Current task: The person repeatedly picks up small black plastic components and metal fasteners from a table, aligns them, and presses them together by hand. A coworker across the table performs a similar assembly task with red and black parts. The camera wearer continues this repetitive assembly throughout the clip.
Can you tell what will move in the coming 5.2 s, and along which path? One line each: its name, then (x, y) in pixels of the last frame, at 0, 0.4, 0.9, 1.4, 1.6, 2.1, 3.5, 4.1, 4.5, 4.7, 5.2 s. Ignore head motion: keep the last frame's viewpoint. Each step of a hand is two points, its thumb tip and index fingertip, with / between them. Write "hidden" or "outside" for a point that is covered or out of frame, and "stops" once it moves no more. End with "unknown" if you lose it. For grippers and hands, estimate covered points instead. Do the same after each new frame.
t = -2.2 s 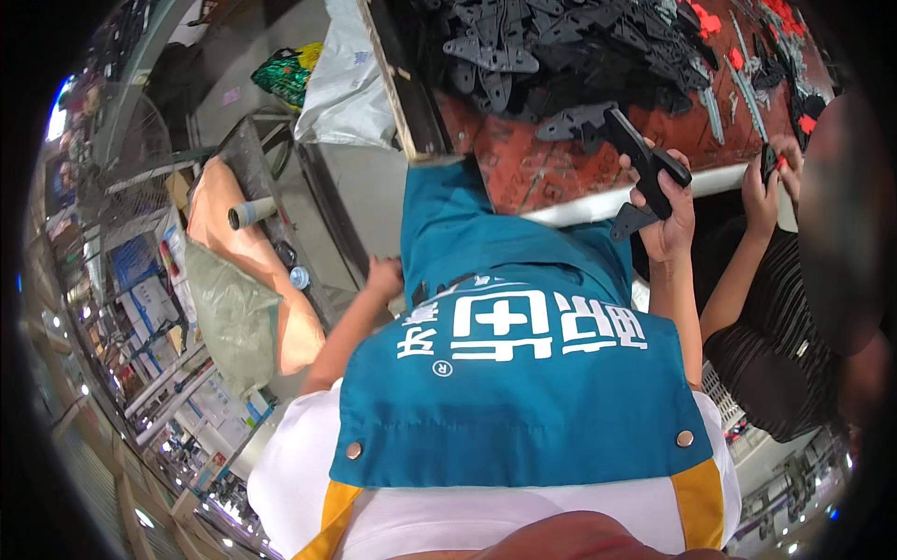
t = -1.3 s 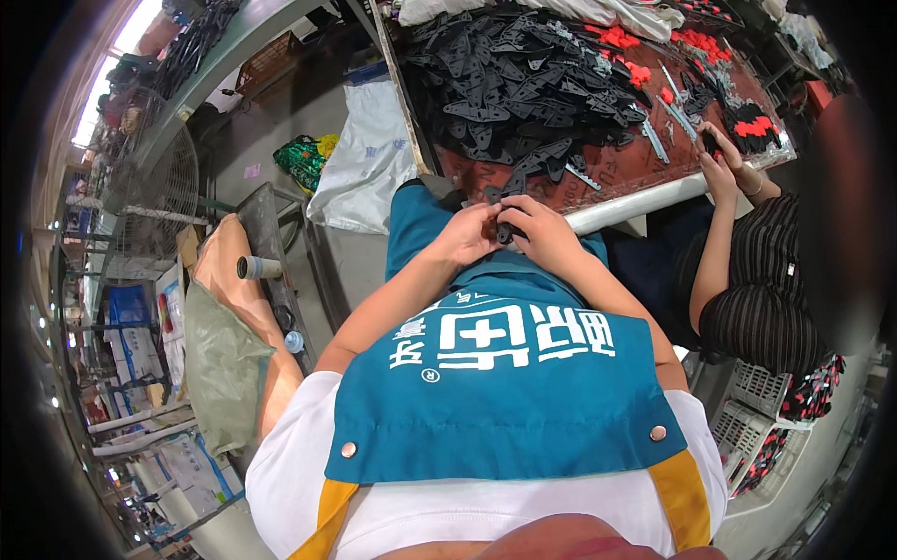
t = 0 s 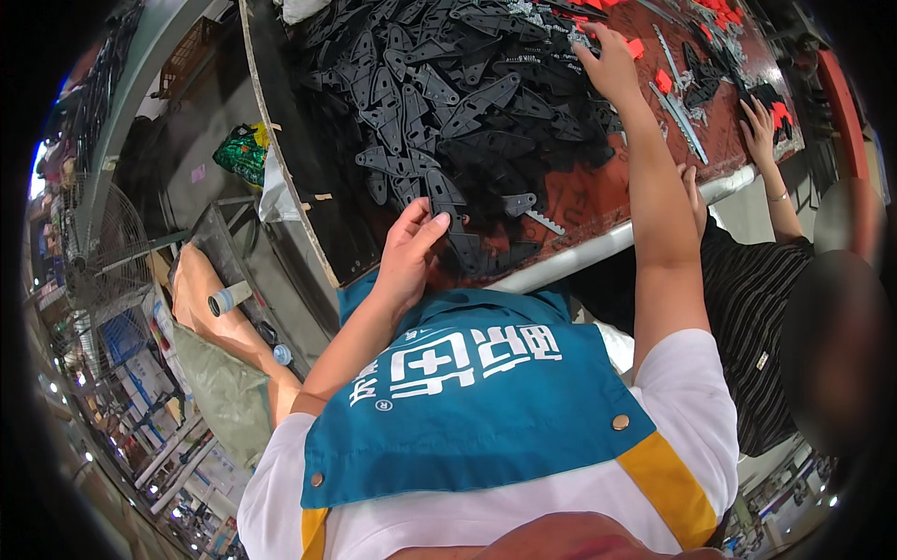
black plastic plate: (455, 224) (443, 215) (453, 260) (403, 332) (380, 339) (370, 344) (374, 361) (401, 364) (581, 253) (637, 188) (618, 237)
black plastic plate: (510, 207) (510, 207) (510, 207) (510, 207) (510, 207) (510, 207) (510, 207) (510, 207) (510, 207) (510, 207) (493, 213)
bunch of small metal fasteners: (577, 39) (578, 38) (583, 44) (493, 235) (469, 258) stops
left hand: (445, 216)/(452, 206) (439, 216)/(445, 209) (438, 223)/(443, 216) (427, 270)/(433, 256) (417, 269)/(423, 261) (417, 266)/(423, 258) (441, 261)/(441, 251) (459, 280)/(454, 260) (461, 277)/(467, 252) (457, 281)/(462, 266) (458, 272)/(451, 253)
right hand: (578, 49)/(582, 28) (573, 50)/(567, 22) (572, 35)/(579, 30) (503, 217)/(500, 208) (488, 235)/(485, 219) (465, 239)/(463, 231) (458, 257)/(459, 250) (473, 271)/(475, 265) (606, 202)/(607, 197) (652, 166)/(674, 163) (523, 212)/(529, 198)

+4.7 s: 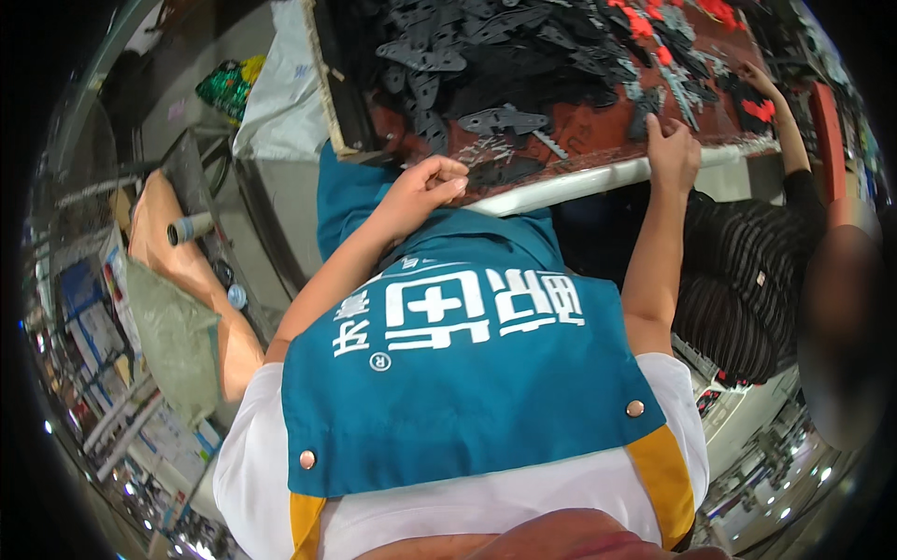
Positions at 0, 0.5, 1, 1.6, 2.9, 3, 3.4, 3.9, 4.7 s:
black plastic plate: (502, 122) (499, 131) (439, 137) (446, 136) (463, 130) (463, 130) (470, 135) (619, 122) (619, 122)
left hand: (461, 182)/(465, 173) (463, 172)/(458, 154) (438, 139)/(442, 132) (453, 161)/(454, 138) (453, 128)/(458, 143) (453, 128)/(457, 144) (466, 140)/(462, 145) (443, 131)/(449, 133) (449, 144)/(416, 110)
right hand: (650, 117)/(668, 121) (532, 129)/(537, 121) (494, 148)/(493, 143) (480, 163)/(487, 157) (480, 146)/(477, 141) (480, 146)/(477, 141) (479, 147)/(475, 150) (625, 137)/(621, 137) (506, 145)/(506, 141)

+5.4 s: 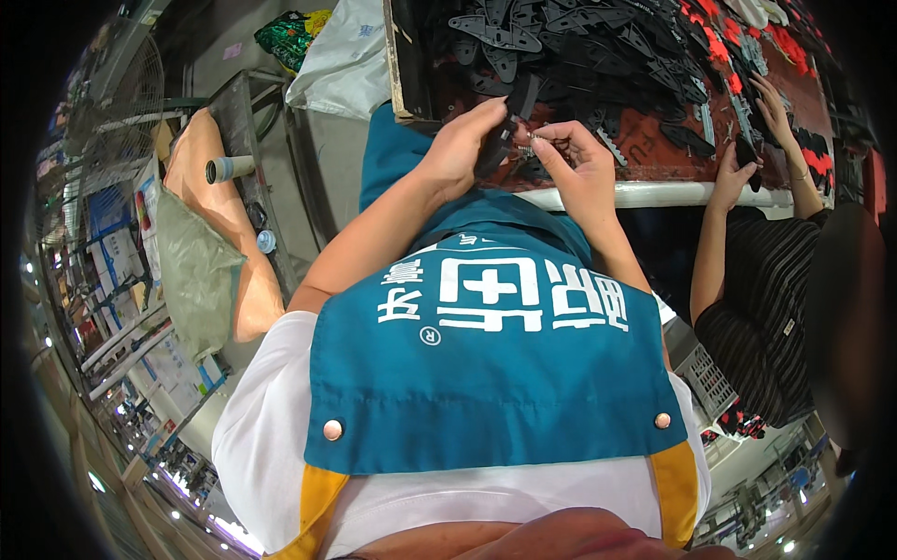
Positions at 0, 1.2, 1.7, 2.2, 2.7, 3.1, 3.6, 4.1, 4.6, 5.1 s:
black plastic plate: (507, 123) (699, 138) stops
left hand: (504, 102)/(524, 99) (526, 141)/(530, 124) (526, 152)/(532, 145) (518, 141)/(501, 162) (512, 137)/(492, 158) (515, 137)/(496, 157) stops
right hand: (538, 143)/(539, 139) (684, 141)/(706, 142) (658, 139)/(672, 135) (626, 144)/(634, 142) (625, 146)/(631, 142) (625, 145)/(631, 142) (624, 146)/(630, 142) (622, 145)/(629, 142) (622, 145)/(628, 142) (634, 140)/(636, 139)

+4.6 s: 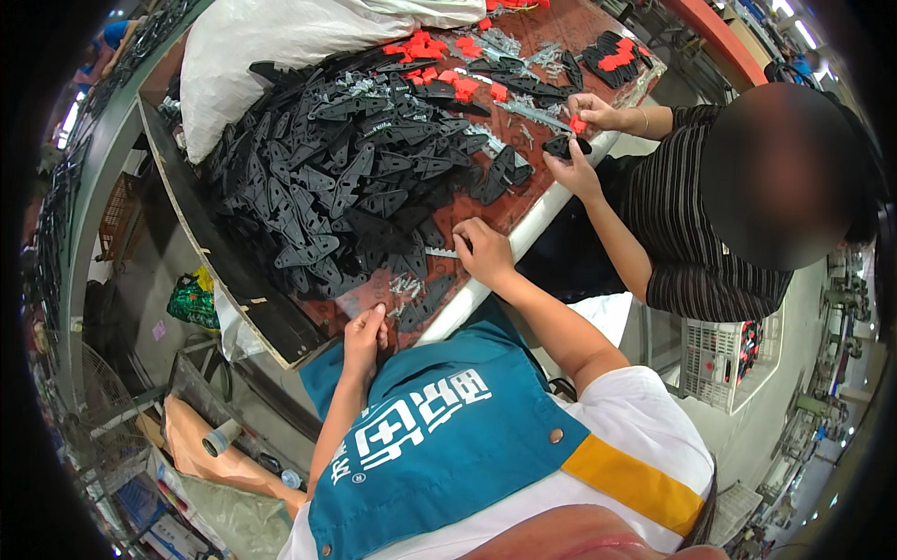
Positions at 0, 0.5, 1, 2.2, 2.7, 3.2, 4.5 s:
black plastic plate: hidden hidden hidden (404, 230) (371, 311) (377, 306) (379, 308)
left hand: (379, 307)/(381, 330) (383, 305)/(385, 326) (379, 303)/(384, 325) (386, 309)/(390, 293) (362, 314)/(368, 312) (371, 314)/(368, 302) (384, 326)/(375, 318)
right hand: (458, 239)/(460, 232) (461, 228)/(462, 225) (431, 1)/outside (408, 248)/(405, 247) (413, 270)/(412, 267) (413, 284)/(413, 276) (379, 313)/(385, 322)

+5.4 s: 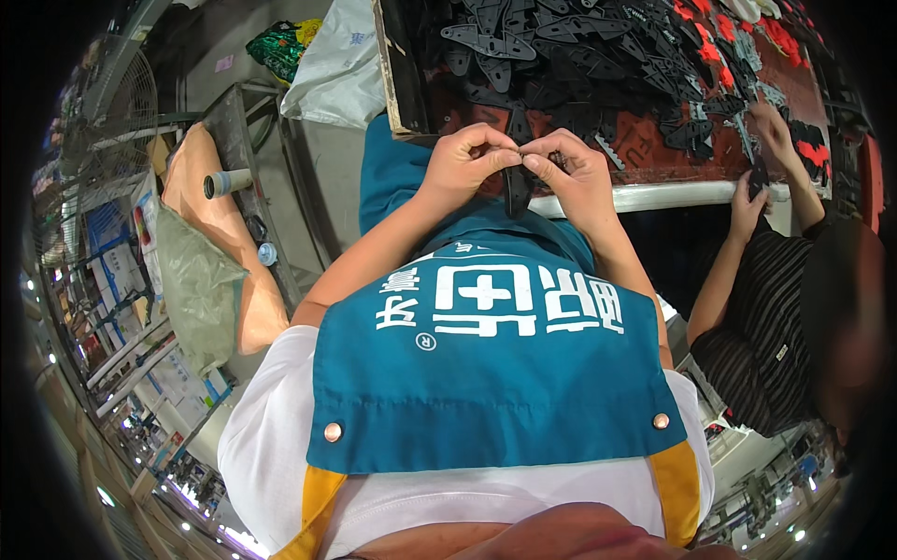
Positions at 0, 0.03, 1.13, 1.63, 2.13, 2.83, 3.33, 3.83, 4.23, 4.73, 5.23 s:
black plastic plate: (517, 165) (517, 165) (528, 151) (687, 124) hidden hidden hidden hidden hidden hidden hidden
black plastic plate: hidden hidden hidden hidden (470, 16) (510, 147) (535, 86) (569, 124) (600, 122) (711, 110) hidden
left hand: (517, 158)/(514, 153) (516, 158)/(513, 153) (529, 163)/(520, 123) (522, 95)/(532, 60) (482, 52)/(483, 35) (520, 98)/(521, 104) (511, 103)/(527, 102) (550, 152)/(550, 132) (554, 159)/(552, 118) (546, 163)/(549, 136) (532, 176)/(539, 159)
right hand: (524, 162)/(525, 149) (524, 163)/(524, 151) (559, 149)/(551, 152) (672, 147)/(668, 140) (619, 161)/(620, 150) (563, 144)/(556, 132) (589, 137)/(583, 128) (586, 131)/(580, 127) (628, 127)/(618, 134) (695, 116)/(694, 110) (677, 130)/(688, 116)

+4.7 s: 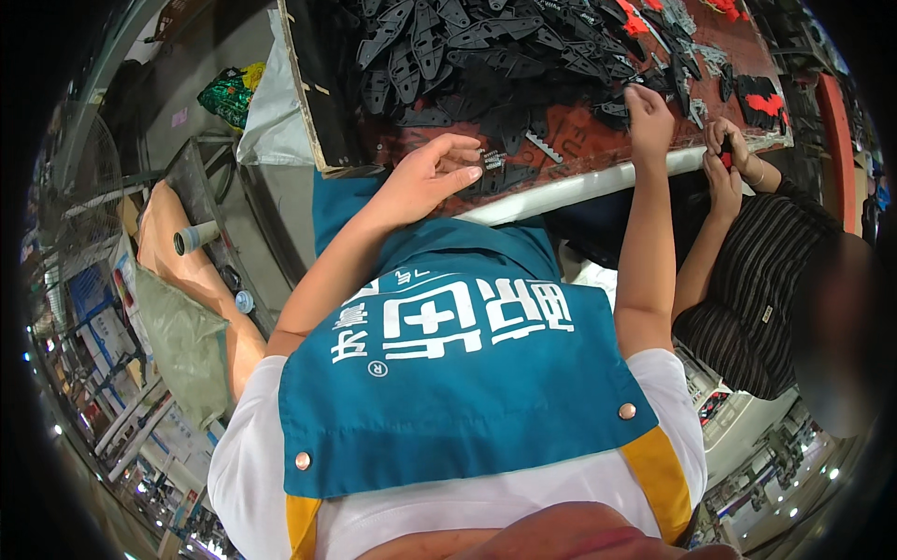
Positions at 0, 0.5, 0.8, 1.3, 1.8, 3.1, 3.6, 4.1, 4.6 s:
black plastic plate: hidden hidden (592, 105) (548, 142) (457, 171) (472, 171) (602, 85) hidden hidden
black plastic plate: hidden hidden hidden hidden (419, 119) (419, 119) (419, 119) (445, 141) (414, 143)
left hand: (474, 173)/(476, 145) (464, 189)/(470, 169) (473, 185)/(481, 164) (497, 191)/(502, 174) (455, 162)/(465, 157) (471, 175)/(471, 147) (471, 167)/(475, 144) (448, 141)/(455, 127) (420, 142)/(420, 127)
right hand: (629, 91)/(628, 85) (614, 109)/(624, 93) (584, 120)/(608, 112) (553, 165)/(546, 182) (511, 172)/(499, 159) (488, 177)/(488, 181) (582, 96)/(601, 94) (474, 148)/(480, 148) (461, 164)/(463, 155)

